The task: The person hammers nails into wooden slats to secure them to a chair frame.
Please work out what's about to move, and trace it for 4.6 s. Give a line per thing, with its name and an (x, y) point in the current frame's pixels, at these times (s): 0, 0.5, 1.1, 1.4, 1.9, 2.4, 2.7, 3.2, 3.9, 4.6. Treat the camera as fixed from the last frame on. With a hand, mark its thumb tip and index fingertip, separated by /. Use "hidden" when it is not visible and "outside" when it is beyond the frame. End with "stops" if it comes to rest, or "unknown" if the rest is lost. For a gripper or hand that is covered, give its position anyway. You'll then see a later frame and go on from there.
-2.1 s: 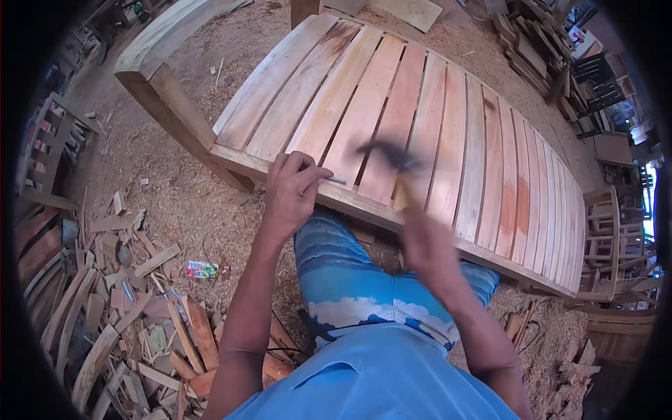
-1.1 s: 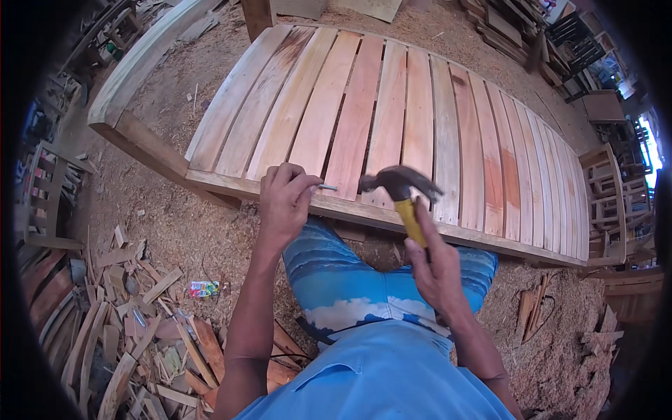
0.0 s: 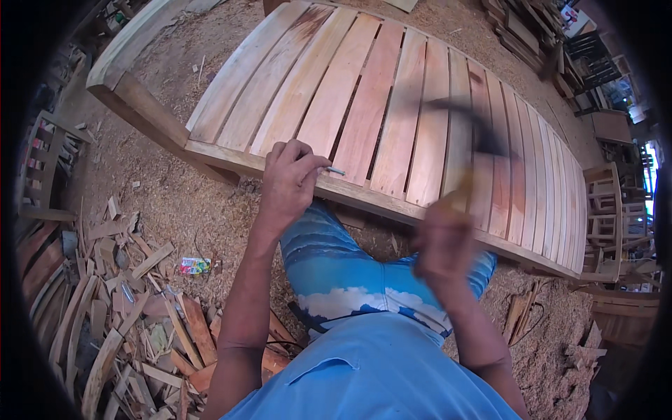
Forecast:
claw hammer with yellow and black handle: (462, 191) (571, 209) (411, 216) (637, 256) (473, 184) (468, 171) (476, 179) stops
thin metal nail punch: (333, 170) (337, 176) (344, 177) (343, 175) (316, 151) (297, 141) (286, 144) hidden hidden hidden
flat brown wooden board: (352, 218) (352, 218) (352, 218) (352, 218) (352, 218) (352, 218) (352, 218) (352, 218) (329, 220) (261, 194)
left hand: (313, 170)/(321, 162) (322, 173)/(329, 167) (326, 176)/(333, 170) (329, 172)/(337, 165) (301, 157)/(305, 148) (300, 136)/(281, 114) (289, 139)/(266, 119) (267, 147)/(238, 147) (332, 189)/(308, 175) (297, 171)/(283, 159)
right hand: (423, 219)/(420, 192) (560, 240)/(586, 192) (411, 230)/(420, 187) (628, 271)/(596, 243) (469, 205)/(477, 170) (450, 193)/(457, 166) (420, 228)/(423, 193) (424, 224)/(420, 194) (359, 240)/(358, 236) (313, 194)/(319, 181)

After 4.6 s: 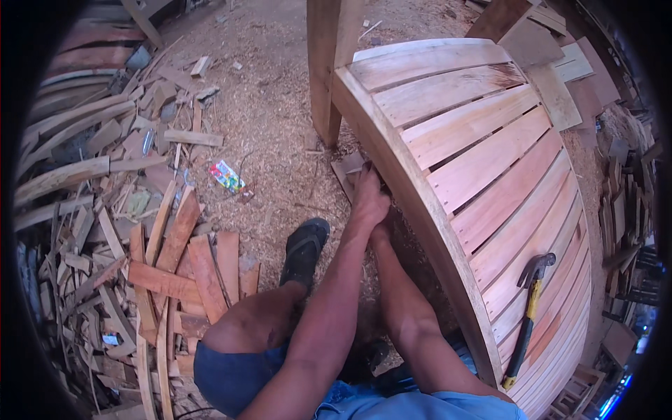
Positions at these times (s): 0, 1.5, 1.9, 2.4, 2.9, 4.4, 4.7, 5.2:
claw hammer with yellow and black handle: (531, 311) (518, 298) (507, 297) (477, 204) (460, 174) (423, 159) (640, 167) (447, 167)
thin metal nail punch: hidden hidden hidden (318, 85) (352, 103) (342, 97) (358, 112) (360, 113)
flat brown wooden board: (350, 176) (364, 208) stops
left hand: (384, 184)/(381, 163) (350, 157)/(346, 139) (264, 132)/(258, 123) (308, 87)/(312, 78) (343, 100)/(348, 96) (329, 94)/(334, 87) (347, 108)/(352, 103) (345, 112)/(353, 108)
right hand: (366, 211)/(379, 204) (511, 300)/(529, 285) (509, 311)/(518, 304) (461, 228)/(492, 173) (454, 197)/(476, 147) (425, 179)/(431, 129) (627, 213)/(645, 156) (444, 181)/(462, 127)

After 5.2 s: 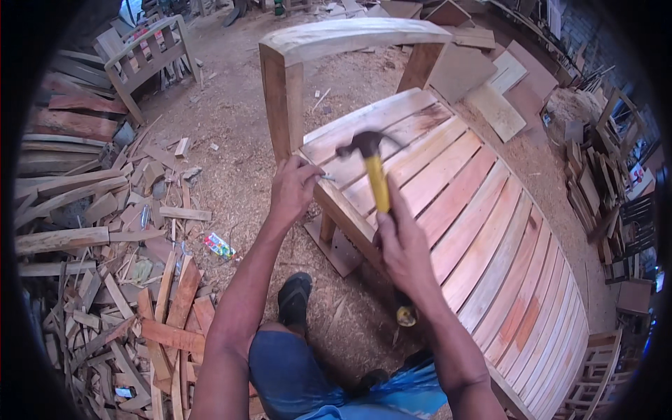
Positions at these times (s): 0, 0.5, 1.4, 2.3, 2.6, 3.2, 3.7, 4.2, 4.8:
claw hammer with yellow and black handle: (382, 205) (395, 219) (558, 221) (439, 241) (601, 265) (458, 230) (406, 252) (411, 228) (417, 244)
thin metal nail punch: (326, 176) (327, 176) (341, 190) (347, 189) (353, 198) (348, 200) (351, 198) (290, 204) hidden
left hand: (314, 177)/(320, 173) (318, 172)/(322, 168) (332, 188)/(337, 182) (336, 189)/(341, 183) (341, 196)/(346, 191) (338, 195)/(344, 192) (339, 195)/(342, 188) (289, 208)/(292, 199) (329, 222)/(325, 217)
right hand: (384, 215)/(392, 173) (391, 230)/(405, 189) (511, 230)/(531, 195) (430, 260)/(459, 220) (600, 281)/(605, 239) (449, 257)/(484, 213) (398, 270)/(418, 231) (414, 260)/(418, 222) (413, 280)/(406, 244)

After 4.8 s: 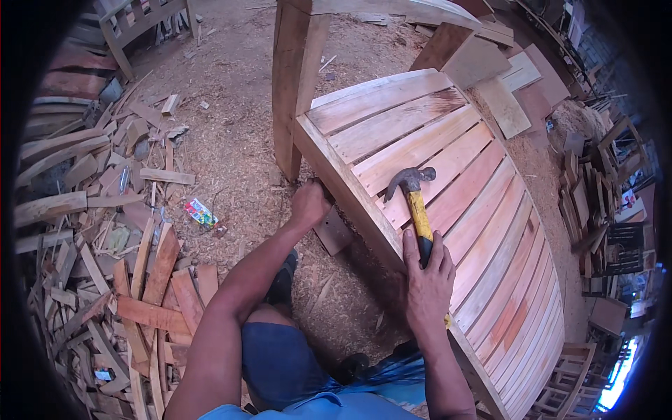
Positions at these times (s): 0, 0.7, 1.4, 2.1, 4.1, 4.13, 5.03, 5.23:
claw hammer with yellow and black handle: (423, 233) (425, 232) (424, 228) (394, 226) (471, 90) (487, 92) (372, 128) (413, 128)
left hand: (325, 196)/(321, 190) (318, 173)/(317, 164) (298, 180)/(298, 173) (293, 116)/(294, 111) (290, 120)/(292, 119) (290, 120)/(293, 119) (294, 120)/(298, 114) (290, 124)/(293, 118)
right hand: (414, 270)/(412, 232) (407, 269)/(414, 231) (406, 268)/(428, 231) (385, 261)/(400, 222) (441, 135)/(495, 77) (462, 128)/(525, 73) (366, 165)/(389, 118) (403, 154)/(429, 106)

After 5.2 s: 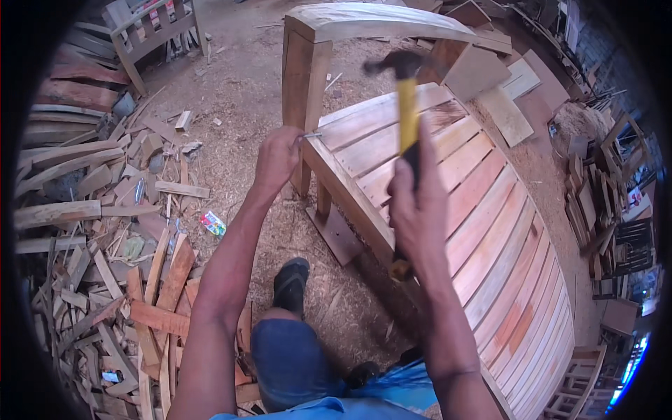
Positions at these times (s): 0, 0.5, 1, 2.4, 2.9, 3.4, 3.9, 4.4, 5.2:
claw hammer with yellow and black handle: (408, 142) (392, 154) (566, 117) (385, 151) (593, 132) (394, 157) (364, 171) (462, 188) (453, 237)
thin metal nail punch: (311, 135) (311, 135) (311, 135) (318, 143) (317, 144) (318, 145) (319, 142) (287, 183) hidden
left hand: (297, 142)/(300, 136) (298, 142)/(302, 137) (299, 138)/(300, 134) (304, 146)/(308, 140) (304, 144)/(307, 139) (306, 144)/(309, 137) (305, 145)/(309, 137) (288, 188)/(284, 179) (316, 192)/(311, 184)
right hand: (400, 166)/(423, 121) (388, 175)/(406, 136) (542, 130)/(599, 100) (378, 185)/(401, 136) (577, 144)/(624, 116) (394, 179)/(405, 139) (372, 198)/(375, 154) (466, 214)/(476, 187) (387, 323)/(387, 305)

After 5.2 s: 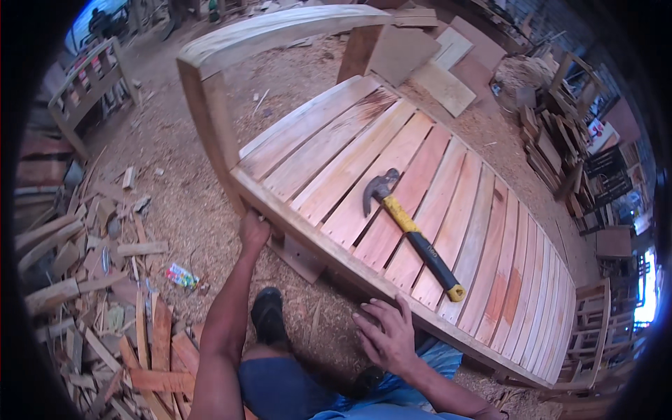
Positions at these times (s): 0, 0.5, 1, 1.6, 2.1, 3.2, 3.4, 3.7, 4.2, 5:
claw hammer with yellow and black handle: (410, 228) (410, 228) (406, 235) (399, 234) (403, 234) (418, 241) (412, 228) (392, 182) (390, 191) (298, 98)
flat brown wooden board: (301, 258) (304, 267) hidden hidden (254, 262) (132, 241) (102, 277) (66, 232) (97, 94) hidden
short wooden support post: (268, 231) (271, 231) hidden hidden (250, 272) (109, 237) (73, 259) (39, 190) (92, 62) hidden
left hand: (266, 217)/(259, 209) (286, 242)/(282, 248) (293, 247)/(284, 248) (281, 247)/(275, 251) (232, 261)/(226, 262) (127, 261)/(109, 263) (104, 294)/(84, 292) (74, 250)/(63, 252) (91, 131)/(85, 124) (232, 32)/(233, 31)
right hand: (366, 332)/(359, 316) (397, 309)/(441, 260) (392, 318)/(435, 271) (387, 317)/(426, 272) (416, 290)/(429, 263) (442, 267)/(452, 251) (447, 266)/(454, 253) (383, 218)/(381, 218) (386, 226)/(389, 241) (284, 108)/(276, 139)

